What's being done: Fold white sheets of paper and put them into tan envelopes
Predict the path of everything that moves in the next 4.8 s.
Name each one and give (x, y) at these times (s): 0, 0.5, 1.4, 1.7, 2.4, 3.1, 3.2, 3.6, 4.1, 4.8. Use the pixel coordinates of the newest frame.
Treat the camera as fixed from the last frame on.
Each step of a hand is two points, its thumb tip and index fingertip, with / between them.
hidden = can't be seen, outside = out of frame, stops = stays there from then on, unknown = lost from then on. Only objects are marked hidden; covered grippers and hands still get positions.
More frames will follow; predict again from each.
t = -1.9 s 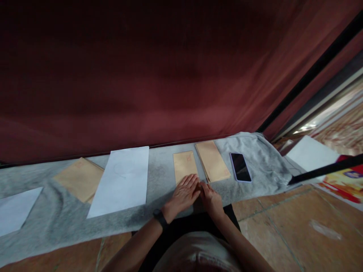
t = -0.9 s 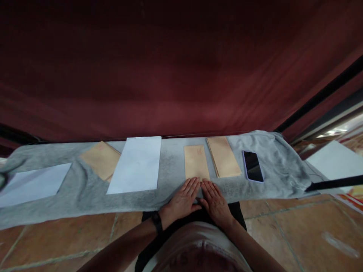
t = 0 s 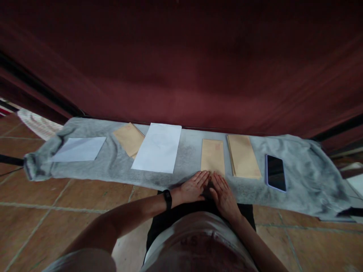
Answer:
left hand: (207, 200)/(210, 179) (207, 201)/(211, 179) (207, 199)/(211, 179) (206, 199)/(210, 178) (215, 182)/(216, 168) (223, 166)/(224, 156) (222, 169)/(224, 158) (218, 184)/(221, 172) (204, 193)/(210, 177) (223, 168)/(222, 156)
right hand: (212, 191)/(212, 176) (212, 172)/(216, 161) (214, 164)/(221, 156) (204, 182)/(208, 169) (213, 190)/(213, 177) (212, 189)/(215, 175) (212, 189)/(217, 175) (213, 189)/(218, 175) (214, 190)/(221, 176) (212, 191)/(212, 179)

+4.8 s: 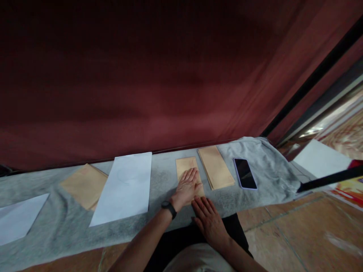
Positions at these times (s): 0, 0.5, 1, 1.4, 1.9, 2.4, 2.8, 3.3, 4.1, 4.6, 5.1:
left hand: (201, 186)/(198, 173) (202, 189)/(201, 176) (191, 206)/(190, 191) (185, 206)/(185, 194) (201, 221)/(200, 204) (203, 222)/(201, 204) (202, 223)/(200, 204) (199, 225)/(199, 204) (192, 229)/(190, 204) (189, 230)/(186, 204) (199, 196)/(197, 182)
right hand: (195, 218)/(192, 203) (197, 215)/(194, 202) (201, 215)/(198, 200) (201, 214)/(200, 200) (199, 208)/(197, 196) (190, 180)/(194, 170) (193, 182)/(196, 172) (194, 217)/(194, 199) (199, 220)/(199, 202) unknown

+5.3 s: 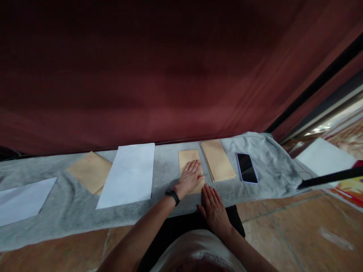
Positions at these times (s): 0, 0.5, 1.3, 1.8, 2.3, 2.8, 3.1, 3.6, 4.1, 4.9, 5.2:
tan envelope: (188, 158) (188, 158) (188, 158) (188, 158) (188, 158) (188, 158) (188, 158) (188, 158) (192, 171) (188, 166) (188, 166)
left hand: (203, 177)/(201, 165) (204, 176)/(202, 164) (203, 205)/(204, 187) (197, 214)/(199, 193) (196, 215)/(197, 193) (191, 214)/(192, 192) (187, 211)/(188, 191) (184, 202)/(184, 189) (184, 191)/(182, 179) (201, 199)/(200, 183) (204, 194)/(201, 178)
right hand: (200, 205)/(202, 189) (200, 205)/(202, 189) (201, 206)/(202, 190) (204, 206)/(204, 191) (196, 209)/(195, 192) (199, 206)/(199, 191) (201, 205)/(202, 189) (201, 203)/(201, 189) (199, 203)/(196, 190) stops

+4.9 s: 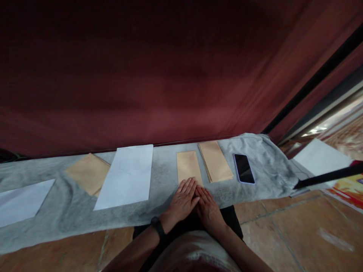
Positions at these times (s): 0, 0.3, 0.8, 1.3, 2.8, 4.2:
tan envelope: (189, 168) (189, 168) (189, 168) (189, 168) (190, 171) (216, 162)
left hand: (199, 200)/(198, 183) (202, 194)/(199, 178) (203, 181)/(200, 168) (204, 178)/(200, 165) (188, 182)/(184, 174) (151, 195)/(139, 188)
right hand: (200, 204)/(194, 190) (199, 205)/(194, 192) (198, 205)/(194, 193) (199, 205)/(192, 193) (199, 192)/(195, 183) unknown

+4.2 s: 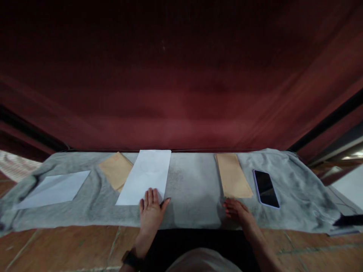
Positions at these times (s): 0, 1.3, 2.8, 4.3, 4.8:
white sheet of paper: (147, 176) (193, 187) (193, 178) stops
left hand: (165, 198)/(155, 190) (175, 217)/(187, 203) (192, 201)/(197, 186) (166, 187)/(171, 186) (177, 190)/(174, 179)

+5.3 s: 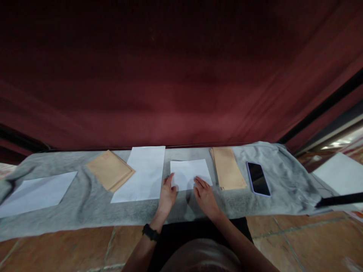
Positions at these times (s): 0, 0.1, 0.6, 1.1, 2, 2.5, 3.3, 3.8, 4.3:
white sheet of paper: (190, 174) (189, 174) (190, 165) stops
left hand: (174, 187)/(174, 174) (172, 187)/(174, 173) (184, 185)/(185, 174) (188, 186)/(183, 174) (191, 188)/(193, 174) (183, 186)/(179, 174) (185, 174)/(185, 164) (181, 171)/(177, 163) (186, 183)/(187, 171)
right hand: (196, 188)/(192, 180) (195, 187)/(191, 179) (188, 178)/(186, 170) (202, 177)/(204, 166) (190, 185)/(190, 174) (198, 186)/(203, 173) (188, 172)/(189, 163) (193, 169)/(198, 161) (192, 182)/(192, 171)

